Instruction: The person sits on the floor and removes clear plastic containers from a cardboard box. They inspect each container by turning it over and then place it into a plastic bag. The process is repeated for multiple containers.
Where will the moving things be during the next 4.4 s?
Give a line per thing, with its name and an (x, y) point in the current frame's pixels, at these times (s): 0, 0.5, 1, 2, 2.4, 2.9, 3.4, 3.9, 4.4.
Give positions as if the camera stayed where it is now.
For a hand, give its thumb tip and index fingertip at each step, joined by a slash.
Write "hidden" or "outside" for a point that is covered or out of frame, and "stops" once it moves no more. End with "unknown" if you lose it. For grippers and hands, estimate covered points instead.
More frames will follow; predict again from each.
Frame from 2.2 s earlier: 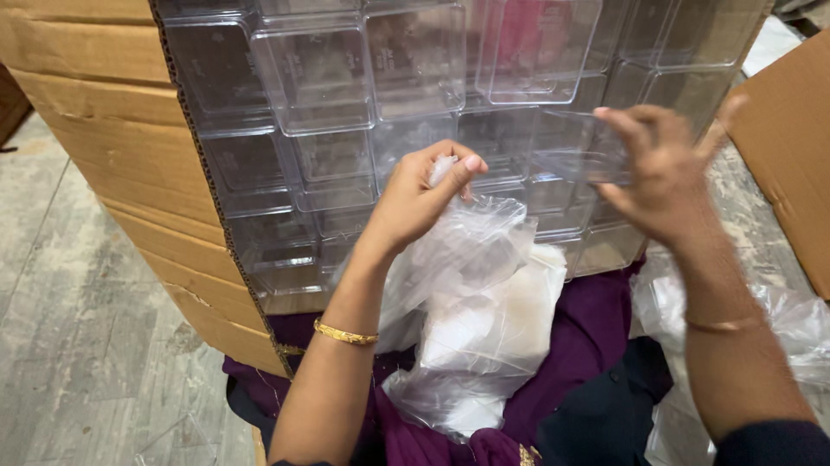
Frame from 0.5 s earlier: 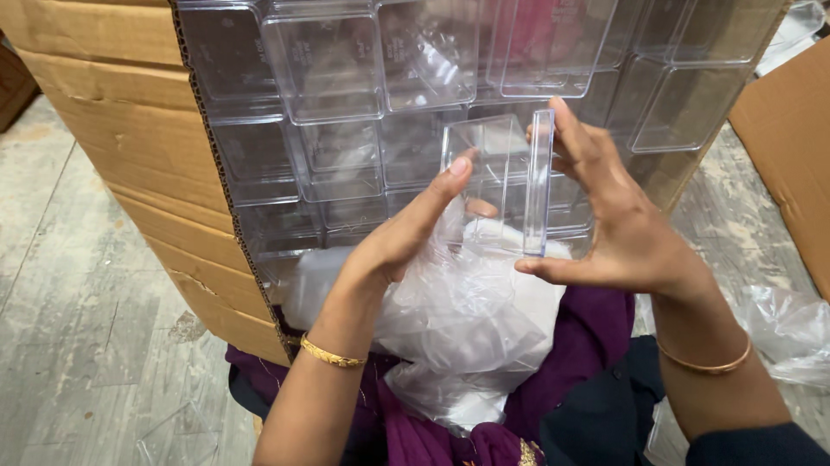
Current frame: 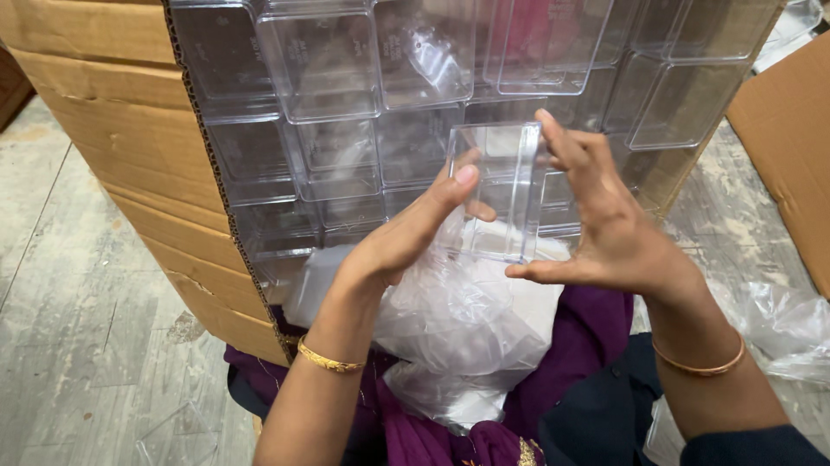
clear plastic container: (493, 192) (514, 211) (547, 200) hidden hidden hidden (570, 197) stops
clear plastic container: hidden hidden hidden (482, 160) (479, 161) (483, 160) (443, 146) (428, 149) (428, 149)
bunch of thin plastic bags: (441, 298) (424, 286) (437, 256) (434, 257) (435, 259) (420, 273) (406, 279) (423, 251) (417, 261)
left hand: (464, 176)/(476, 157) (469, 190)/(454, 160) (442, 162)/(468, 184) (434, 155)/(433, 126) (427, 154)/(438, 167) (440, 181)/(443, 202) (425, 181)/(428, 209) (418, 145)/(438, 172) (421, 194)/(434, 220)
right hand: (508, 281)/(541, 119) (517, 254)/(588, 134) (495, 220)/(545, 161) (521, 143)/(517, 124) (516, 151)/(506, 134) (526, 155)/(516, 142) (483, 158)/(480, 129) (467, 204)/(460, 192) (493, 173)/(484, 179)

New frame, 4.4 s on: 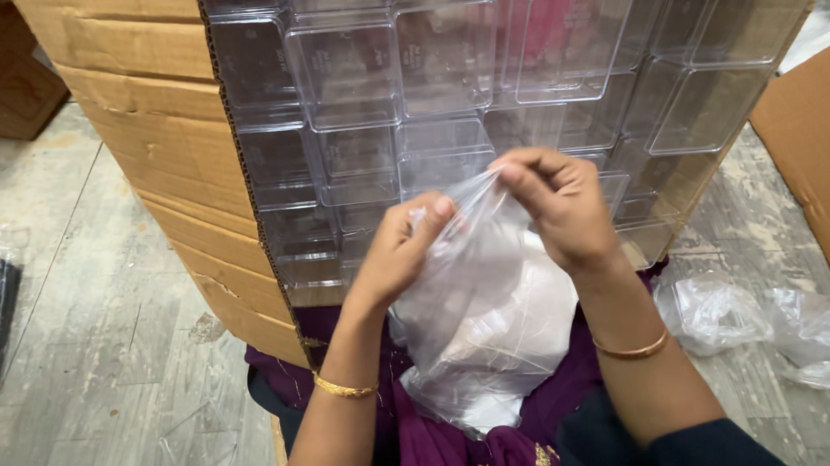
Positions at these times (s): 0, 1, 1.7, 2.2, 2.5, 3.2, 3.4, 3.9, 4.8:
clear plastic container: (446, 155) (459, 149) (488, 208) (790, 328) (797, 337) stops
clear plastic container: hidden hidden hidden (440, 149) (440, 149) (440, 149) (440, 149) (440, 149) (471, 158)
bunch of thin plastic bags: (434, 265) (416, 246) (401, 246) (426, 252) (389, 255) (427, 271) (429, 273) (397, 292) (389, 270)
thin translucent plastic bag: (473, 252) (461, 203) (472, 302) (783, 329) (807, 356) stops
thin translucent plastic bag: hidden hidden hidden hidden hidden hidden (455, 260) (441, 266) (472, 217)
left hand: (439, 199)/(451, 224) (399, 135)/(411, 143) (469, 132)/(459, 136) (409, 130)/(431, 153) (435, 133)/(430, 153) (444, 211)/(444, 200) (442, 213)/(447, 220) (410, 226)/(392, 233) (414, 121)/(417, 120)
right hand: (511, 178)/(501, 183) (518, 112)/(514, 110) (520, 265)/(494, 241) (792, 283)/(827, 311) (620, 221)/(621, 183) (484, 228)/(472, 220) (500, 226)/(483, 215) (519, 206)/(515, 206) (522, 119)/(521, 115)

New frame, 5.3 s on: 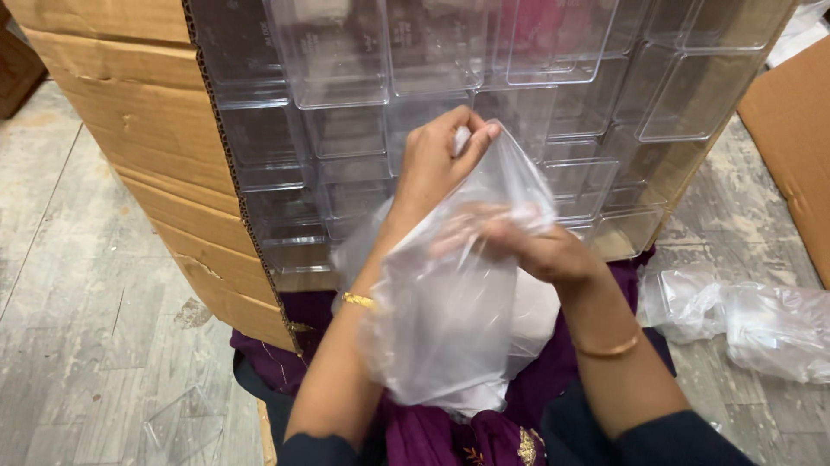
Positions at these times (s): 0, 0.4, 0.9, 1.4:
clear plastic container: (493, 201) (778, 273) (733, 307) (733, 307)
bunch of thin plastic bags: (370, 252) (448, 222) (472, 223) (494, 229)
thin translucent plastic bag: (454, 285) (773, 286) (738, 325) (738, 325)
left hand: (492, 128)/(478, 127) (439, 121)/(453, 114) (461, 111)/(487, 130) (479, 189)/(483, 149)
right hand: (508, 241)/(466, 241) outside/(822, 306) (667, 196)/(695, 158) (536, 176)/(538, 158)

